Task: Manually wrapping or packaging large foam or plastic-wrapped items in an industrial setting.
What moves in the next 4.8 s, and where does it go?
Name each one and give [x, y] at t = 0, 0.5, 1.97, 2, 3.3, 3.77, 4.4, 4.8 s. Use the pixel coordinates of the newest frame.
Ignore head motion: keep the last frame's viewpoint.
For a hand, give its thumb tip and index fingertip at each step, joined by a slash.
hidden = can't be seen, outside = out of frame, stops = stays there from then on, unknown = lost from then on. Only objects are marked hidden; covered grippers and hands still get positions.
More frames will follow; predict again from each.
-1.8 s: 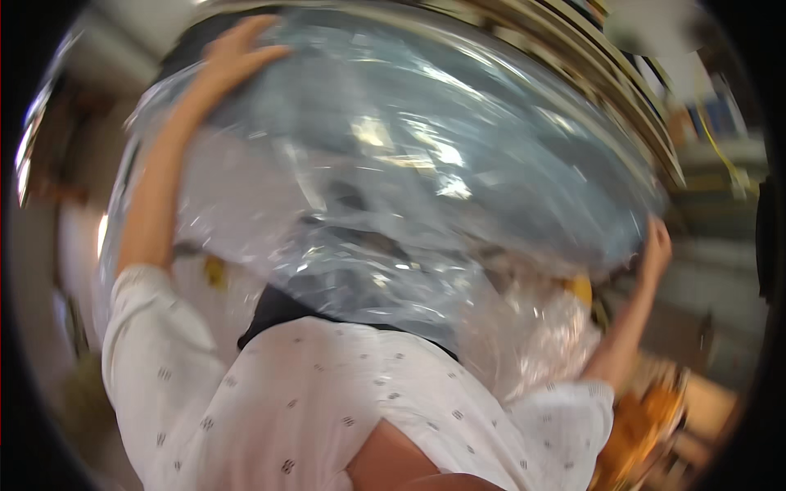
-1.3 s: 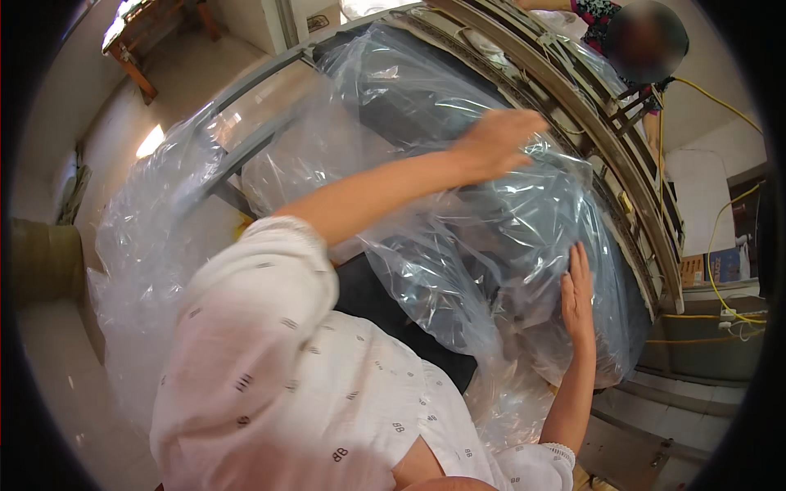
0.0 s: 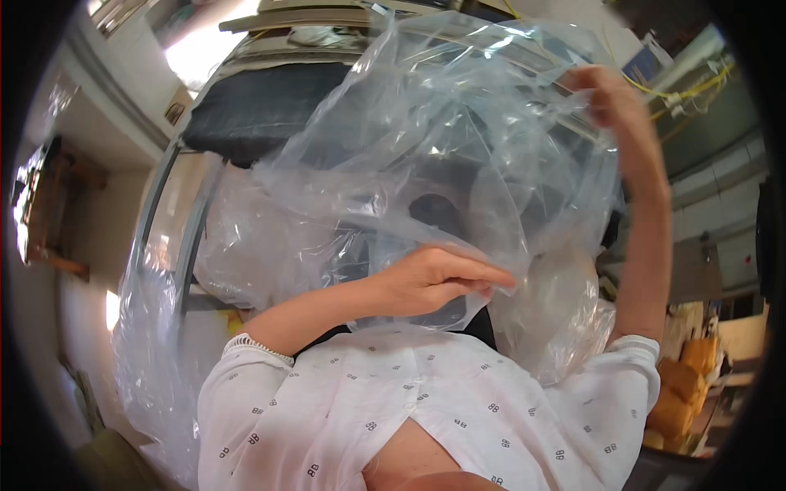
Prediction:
large clear plastic bag: [442, 166] [497, 200] [489, 204] [491, 204] [524, 224] [517, 219] [509, 213] [509, 215]
left hand: [472, 291]/[509, 282] [494, 324]/[502, 312] [419, 98]/[412, 117] [409, 78]/[406, 101] [536, 185]/[540, 170] [541, 178]/[552, 168] [520, 164]/[540, 158] [530, 161]/[540, 156]
right hand: [606, 82]/[581, 78] [487, 214]/[474, 201] [601, 218]/[562, 175] [598, 218]/[559, 177] [582, 193]/[568, 197] [557, 184]/[575, 171] [562, 171]/[566, 164] [560, 164]/[554, 153]

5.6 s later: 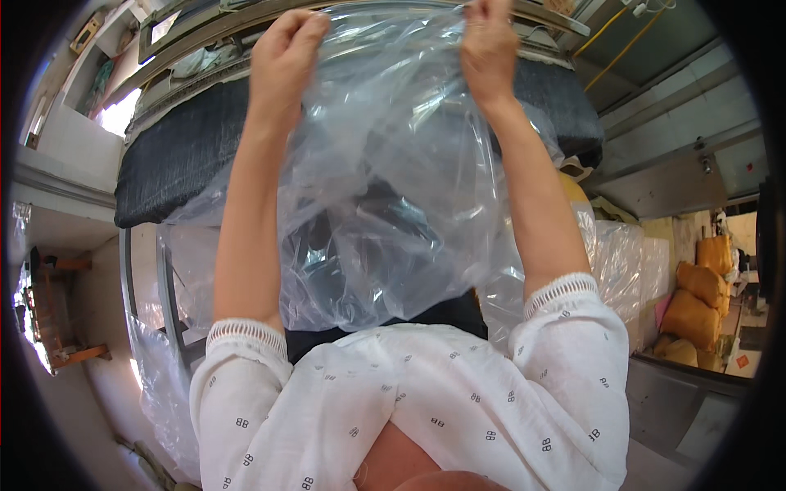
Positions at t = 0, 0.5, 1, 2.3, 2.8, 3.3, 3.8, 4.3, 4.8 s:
large clear plastic bag: [387, 178] [378, 171] [381, 165] [393, 167] [431, 211] [426, 239] [321, 211] [375, 237] [467, 174]
left hand: [326, 24]/[337, 35] [323, 37]/[316, 40] [329, 41]/[309, 58] [318, 23]/[326, 11] [480, 88]/[494, 61] [479, 112]/[502, 98] unknown
right hand: [473, 6]/[476, 7] [422, 30]/[427, 31] [445, 32]/[460, 33] [476, 70]/[473, 64] [491, 132]/[486, 117] [495, 143]/[494, 116] [460, 167]/[461, 161] [573, 348]/[578, 339] [723, 106]/[712, 92]

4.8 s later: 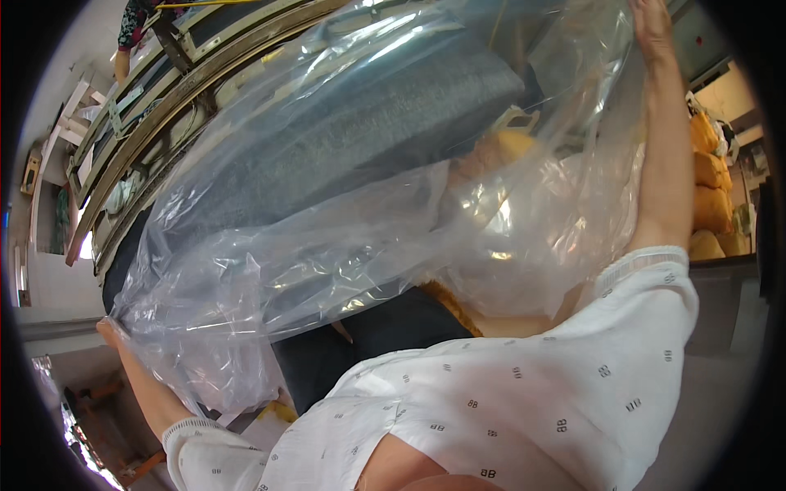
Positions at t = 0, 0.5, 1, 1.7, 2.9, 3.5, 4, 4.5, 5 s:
large clear plastic bag: [368, 203] [348, 204] [256, 264] [233, 316] [220, 306] [288, 284] [337, 244] [329, 261] [338, 246]
left hand: [104, 316]/[104, 321] [125, 315]/[125, 320] [108, 299]/[111, 301] [102, 288]/[102, 292] [106, 277]/[109, 278] [106, 289]/[108, 290] [108, 279]/[106, 280] [105, 302]/[102, 303] [107, 302]/[104, 302]
right hand: outside [474, 43]/[478, 27] [331, 62]/[336, 69] [249, 420]/[244, 406] [627, 32]/[614, 5] [643, 118]/[619, 102] [566, 150]/[568, 111] [484, 139]/[483, 126] [525, 137]/[529, 138]

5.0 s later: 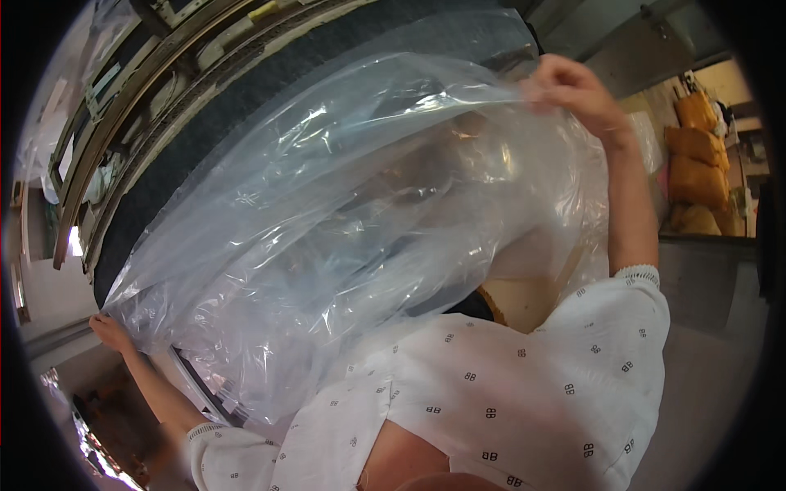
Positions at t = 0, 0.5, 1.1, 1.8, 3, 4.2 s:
large clear plastic bag: [338, 215] [325, 207] [285, 215] [269, 198] [248, 206] [233, 251]
left hand: [97, 313]/[95, 314] [94, 367]/[93, 363] [79, 342]/[78, 335] [94, 236]/[96, 236] [83, 281]/[88, 273] [106, 375]/[112, 372]
right hand: [544, 93]/[547, 94] [418, 27]/[422, 24] outside outside outside outside

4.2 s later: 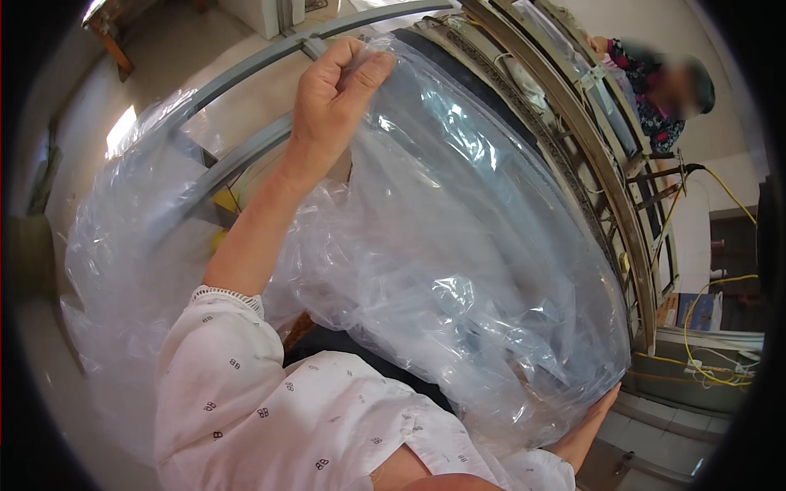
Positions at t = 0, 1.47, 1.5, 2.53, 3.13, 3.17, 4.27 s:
large clear plastic bag: [467, 258] [507, 353] [506, 347] [446, 359] [505, 386] [518, 382] [428, 263]
left hand: [386, 62]/[381, 77] [574, 296]/[575, 281] [579, 298]/[578, 285] [245, 48]/[246, 37] [389, 27]/[382, 23] [393, 29]/[386, 25] [358, 25]/[348, 21]
right hand: [626, 376]/[616, 371] [576, 364]/[578, 358] [584, 363]/[587, 357] [524, 401]/[530, 395] [577, 486]/[575, 485] [605, 479]/[602, 476] [625, 277]/[625, 273]

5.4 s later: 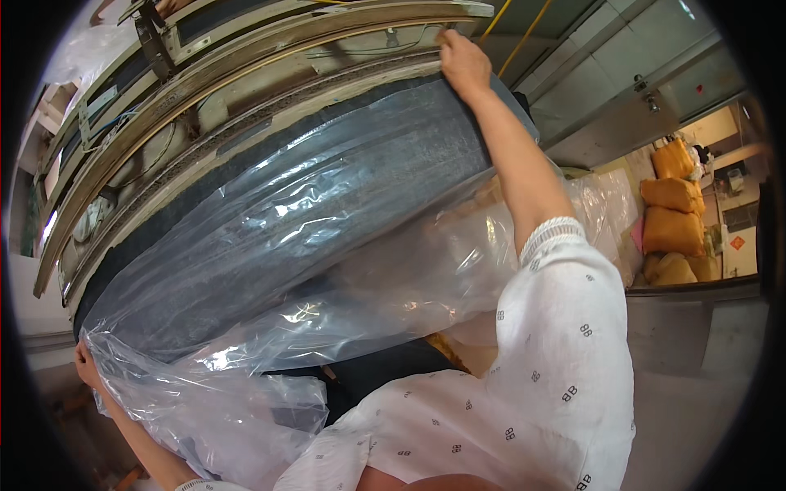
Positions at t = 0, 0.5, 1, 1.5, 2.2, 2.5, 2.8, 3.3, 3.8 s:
large clear plastic bag: [295, 276] [266, 299] [206, 358] [175, 387] [242, 314] [273, 287] [283, 274] [254, 296] [233, 303]
small yellow sponge: [442, 36] [277, 83] [121, 200] hidden hidden hidden [455, 41] [381, 53] [282, 77]
right hand: [447, 45]/[445, 35] [441, 47]/[443, 37] [127, 206]/[124, 196] [70, 295]/[65, 289] [179, 165]/[173, 158] [372, 69]/[373, 59] [458, 49]/[459, 40] [397, 54]/[390, 43] [291, 74]/[298, 72]

